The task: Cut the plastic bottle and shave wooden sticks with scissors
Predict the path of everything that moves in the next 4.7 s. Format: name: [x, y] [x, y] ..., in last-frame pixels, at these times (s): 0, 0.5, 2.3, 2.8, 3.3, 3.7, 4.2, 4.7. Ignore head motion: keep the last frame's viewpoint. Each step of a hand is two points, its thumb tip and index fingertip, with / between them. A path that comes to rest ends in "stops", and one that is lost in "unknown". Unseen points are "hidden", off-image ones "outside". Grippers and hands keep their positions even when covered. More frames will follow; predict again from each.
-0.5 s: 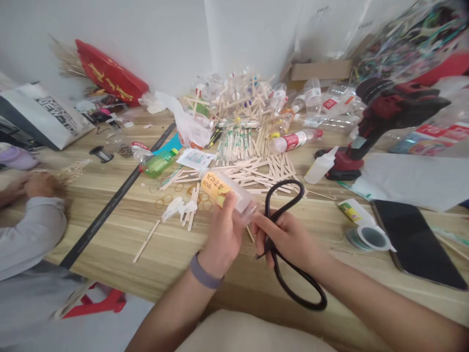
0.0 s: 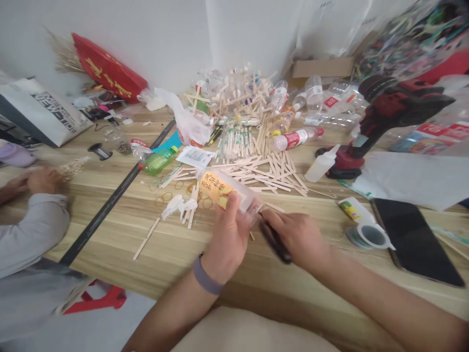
clear plastic bottle with yellow label: [229, 195] [228, 195] [219, 190] stops
large black scissors: [273, 238] [277, 255] [286, 259] [275, 254] [254, 236] [274, 227] [252, 231] [250, 230]
left hand: [237, 189]/[243, 190] [236, 191]/[244, 195] [223, 186]/[236, 187] unknown
right hand: [258, 221]/[263, 229] [256, 216]/[249, 235] [247, 212]/[248, 232] [244, 221]/[247, 250] [263, 217]/[254, 218] [248, 216]/[255, 238] [264, 212]/[249, 205] [267, 206]/[260, 209]

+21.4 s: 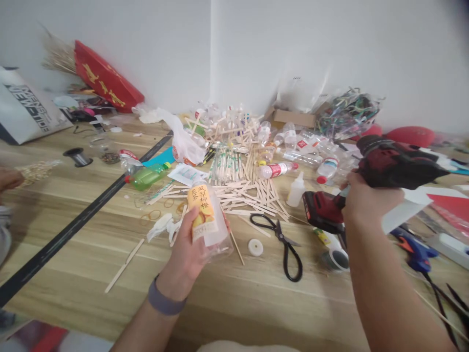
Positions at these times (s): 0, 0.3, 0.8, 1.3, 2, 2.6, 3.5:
clear plastic bottle with yellow label: [208, 221] [210, 221] [201, 233] [197, 236] [195, 239] [206, 239] [218, 260]
large black scissors: [282, 241] [282, 241] [282, 241] [282, 241] [282, 241] [280, 237] [245, 241]
red and black cordless drill: [370, 181] [363, 180] [349, 179] [331, 177] stops
left hand: [199, 208]/[216, 207] [206, 209]/[216, 210] [188, 217]/[205, 218] [181, 223]/[201, 222] [181, 228]/[206, 227] [194, 225]/[213, 226] [197, 240]/[236, 243]

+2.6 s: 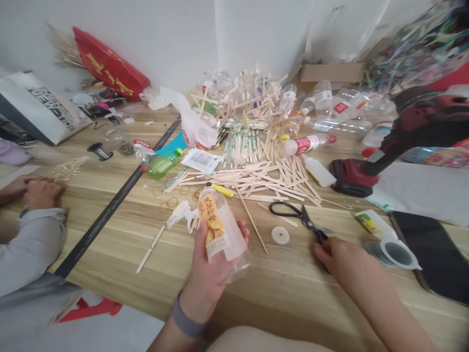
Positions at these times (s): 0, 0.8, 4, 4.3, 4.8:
clear plastic bottle with yellow label: [221, 231] [234, 258] [225, 224] [226, 221] [225, 215]
large black scissors: [308, 224] [266, 234] hidden [313, 260] [302, 261]
left hand: [205, 217]/[228, 216] [208, 236]/[255, 238] [203, 203]/[225, 205] [197, 204]/[227, 204] [204, 204]/[229, 196]
right hand: [312, 241]/[322, 258] [280, 220]/[268, 212] unknown

